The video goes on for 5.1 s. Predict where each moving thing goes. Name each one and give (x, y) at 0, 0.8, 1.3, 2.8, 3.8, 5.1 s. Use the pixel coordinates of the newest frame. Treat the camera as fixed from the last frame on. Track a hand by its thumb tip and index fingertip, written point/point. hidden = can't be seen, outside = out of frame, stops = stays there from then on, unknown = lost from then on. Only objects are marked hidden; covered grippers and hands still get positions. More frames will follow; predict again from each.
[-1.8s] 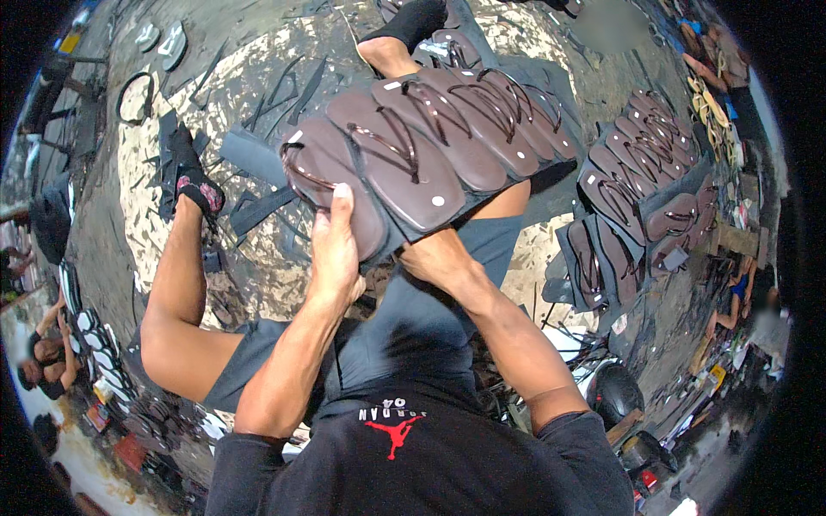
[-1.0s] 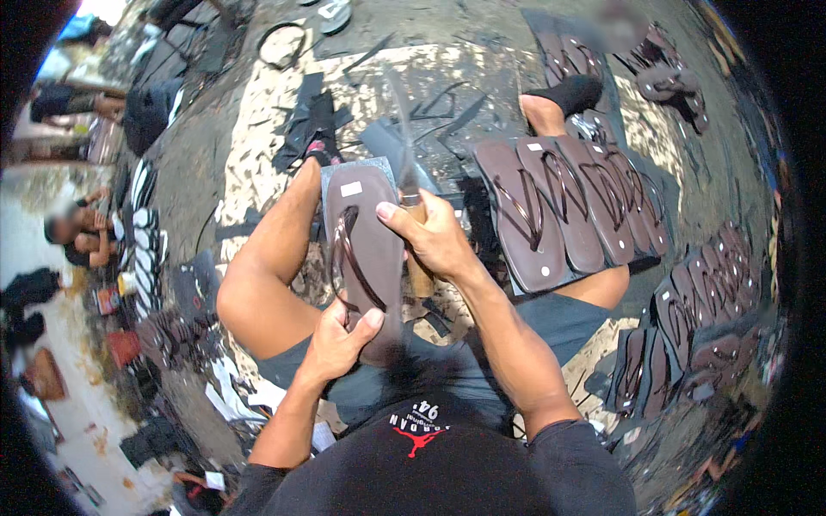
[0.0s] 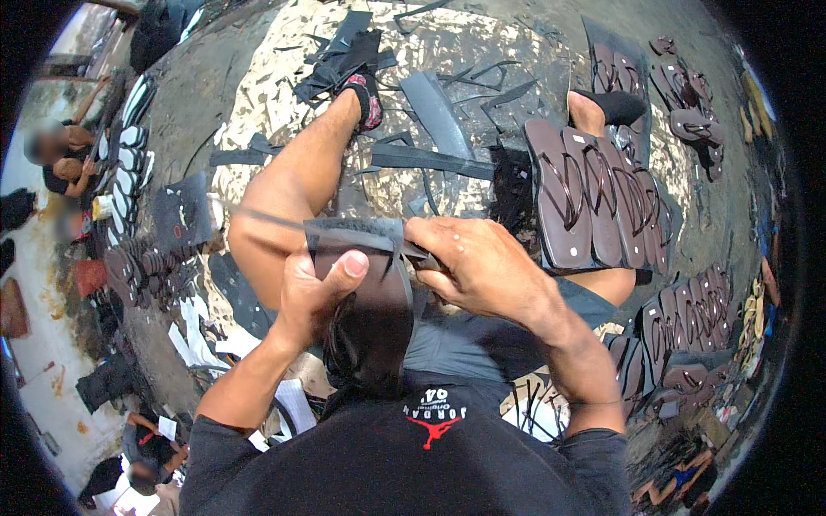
brown flip-flop: (368, 303) (426, 307) (358, 167) (357, 214) (360, 302) (348, 193)
long knife with wooden handle: (355, 239) (454, 224) (449, 219) (386, 73) (317, 247) (428, 234)
left hand: (361, 257)/(369, 242) (422, 278)/(442, 263) (362, 200)/(385, 173) (353, 270)/(359, 252) (371, 277)/(376, 261) (371, 199)/(383, 190)
right hand: (423, 273)/(417, 244) (482, 251)/(449, 219) (455, 254)/(458, 223) (382, 114)/(385, 119) (409, 267)/(401, 235) (458, 272)/(461, 238)

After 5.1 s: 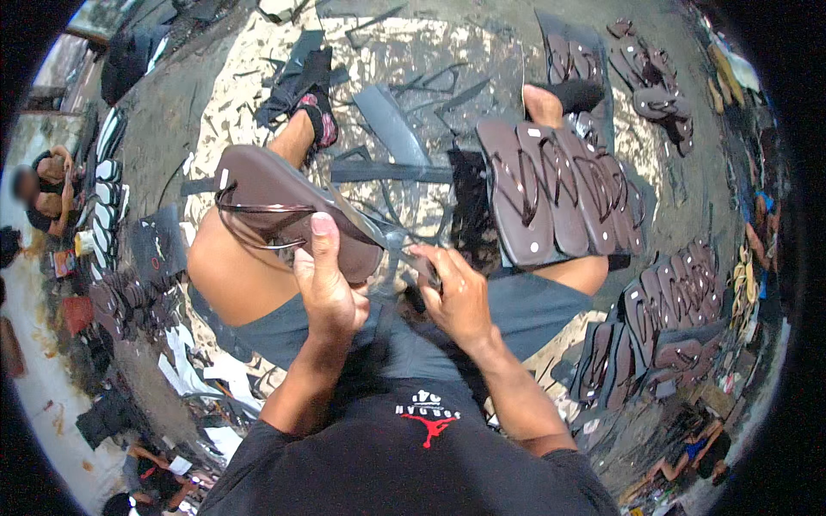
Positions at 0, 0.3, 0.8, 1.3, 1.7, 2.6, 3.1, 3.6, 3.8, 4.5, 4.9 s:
brown flip-flop: (294, 213) (291, 208) (275, 209) (490, 103) hidden hidden hidden hidden hidden hidden hidden
brown flip-flop: (515, 191) (515, 191) (515, 191) (510, 193) (506, 194) (460, 170) (441, 164) (378, 236) (315, 296) (318, 307) (352, 323)
rubber sheet with a row of brown flip-flops: (570, 191) (570, 191) (570, 191) (570, 191) (572, 191) (548, 171) (527, 177) (538, 171) stops
long knife with wooden handle: (381, 243) (327, 233) (284, 179) (553, 158) (563, 271) hidden hidden (382, 117) (349, 140) (314, 268) (321, 273)
left hand: (314, 216)/(329, 206) (322, 245)/(330, 230) (294, 240)/(310, 226) (431, 175)/(430, 164) (485, 166)/(493, 181) (438, 160)/(434, 159) (412, 180)/(414, 178) (287, 229)/(323, 213) (294, 220)/(316, 214) (347, 292)/(353, 278) (390, 308)/(401, 292)
right hand: (416, 276)/(413, 242) (400, 267)/(381, 234) (305, 188)/(308, 168) (529, 140)/(515, 155) (545, 295)/(550, 281) (468, 214)/(470, 204) (444, 142)/(446, 143) (357, 182)/(367, 170) (345, 253)/(355, 213) (403, 274)/(377, 244) (419, 265)/(382, 254)

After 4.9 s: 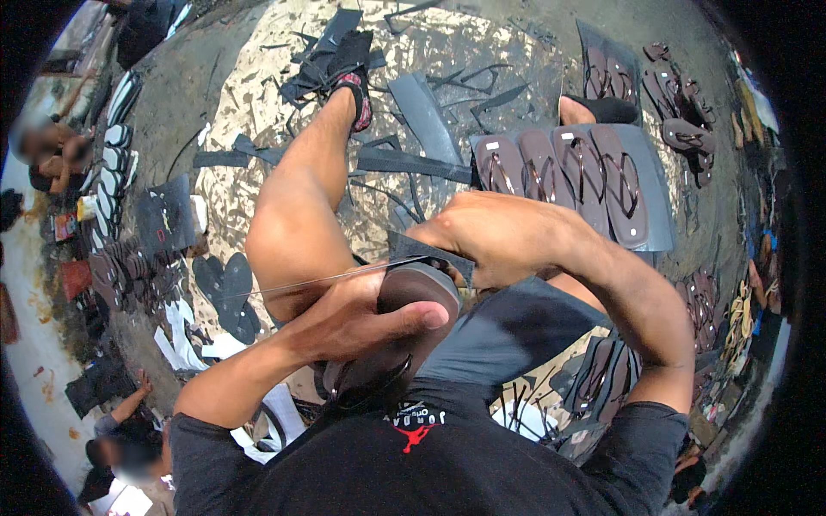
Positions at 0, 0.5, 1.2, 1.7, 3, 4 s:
brown flip-flop: (394, 333) (294, 188) (346, 191) (327, 179) (343, 185) (353, 331)
long knife with wooden handle: (355, 272) (466, 142) (406, 222) (418, 250) (377, 78) (314, 229)
left hand: (427, 317)/(433, 298) (234, 355)/(259, 185) (349, 220)/(352, 202) (323, 192)/(336, 179) (364, 240)/(346, 203) (331, 286)/(334, 254)
right hand: (458, 274)/(422, 259) (457, 232)/(471, 175) (430, 263)/(423, 232) (443, 295)/(442, 265) (349, 122)/(355, 124) (368, 265)/(357, 229)

